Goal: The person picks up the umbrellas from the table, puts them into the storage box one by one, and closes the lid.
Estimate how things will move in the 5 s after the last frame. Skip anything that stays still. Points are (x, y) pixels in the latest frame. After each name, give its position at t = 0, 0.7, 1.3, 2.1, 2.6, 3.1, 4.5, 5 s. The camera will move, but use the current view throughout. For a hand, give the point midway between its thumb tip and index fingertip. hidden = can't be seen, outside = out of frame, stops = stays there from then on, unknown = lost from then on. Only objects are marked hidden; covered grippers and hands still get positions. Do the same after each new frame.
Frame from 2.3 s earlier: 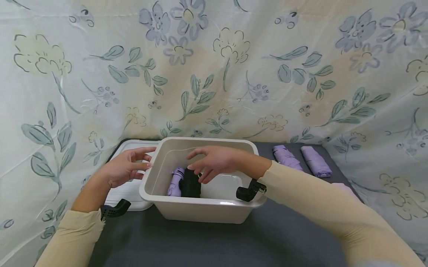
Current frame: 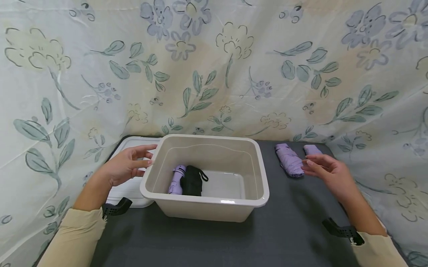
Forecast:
pink folded umbrella: (362, 193) (362, 193) (362, 193) (362, 193) (355, 199) (348, 205) (345, 202) (342, 205)
right hand: (308, 162) (324, 173) (335, 178) (355, 195) unknown

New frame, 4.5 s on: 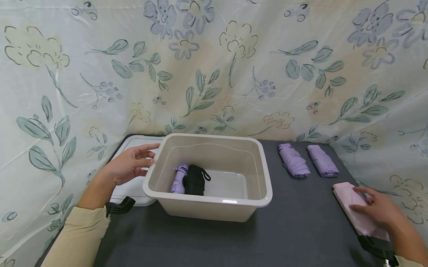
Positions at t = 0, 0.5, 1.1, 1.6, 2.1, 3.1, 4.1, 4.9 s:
pink folded umbrella: (358, 210) (357, 210) (357, 208) (356, 207) (353, 207) (344, 197) (328, 192) (315, 173)
right hand: (356, 200) (354, 200) (353, 198) (350, 196) (348, 196) (342, 183) (325, 175) (313, 163)

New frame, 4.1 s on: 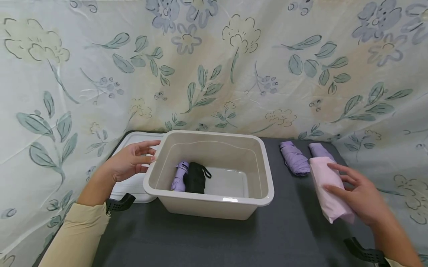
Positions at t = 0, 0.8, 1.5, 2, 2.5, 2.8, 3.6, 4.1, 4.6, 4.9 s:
pink folded umbrella: (330, 189) (317, 171) (294, 166) (280, 158) (260, 151) (251, 151) (227, 153) (220, 160) (215, 171) (211, 172)
right hand: (327, 173) (315, 160) (295, 154) (279, 144) (259, 137) (248, 137) (222, 142) (214, 150) (207, 158) (204, 160)

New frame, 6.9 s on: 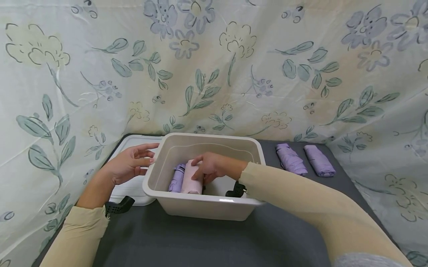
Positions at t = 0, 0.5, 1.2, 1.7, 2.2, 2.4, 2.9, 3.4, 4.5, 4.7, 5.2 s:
lavender folded umbrella: (320, 160) (320, 160) (320, 160) (320, 160) (320, 160) (320, 160) (320, 160) (320, 160) (320, 160) (320, 160) (319, 151)
right hand: (193, 173) (199, 171) (209, 158) (227, 144) (257, 132) (271, 128) (296, 131) (313, 142) (326, 153) (326, 152) (322, 154)

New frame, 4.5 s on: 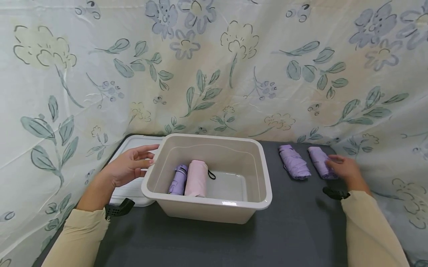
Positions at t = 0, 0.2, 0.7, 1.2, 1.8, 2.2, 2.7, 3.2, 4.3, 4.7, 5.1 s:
lavender folded umbrella: (322, 162) (322, 162) (322, 160) (320, 159) (320, 160) (320, 164) (321, 167) (322, 163) (306, 163) (298, 161) (287, 162)
right hand: (333, 159) (332, 157) (328, 159) (326, 160) (321, 159) (320, 160) (321, 163) (320, 160) (300, 157) (292, 153) (282, 153)

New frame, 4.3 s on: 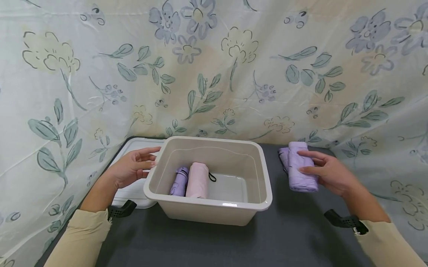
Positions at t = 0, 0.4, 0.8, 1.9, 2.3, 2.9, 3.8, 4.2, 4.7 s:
lavender folded umbrella: (302, 167) (293, 164) (281, 164) (234, 168) (224, 169) (216, 176) (215, 181) stops
right hand: (299, 160) (290, 157) (280, 156) (230, 159) (220, 162) (212, 170) (212, 176) (213, 176) (223, 162)

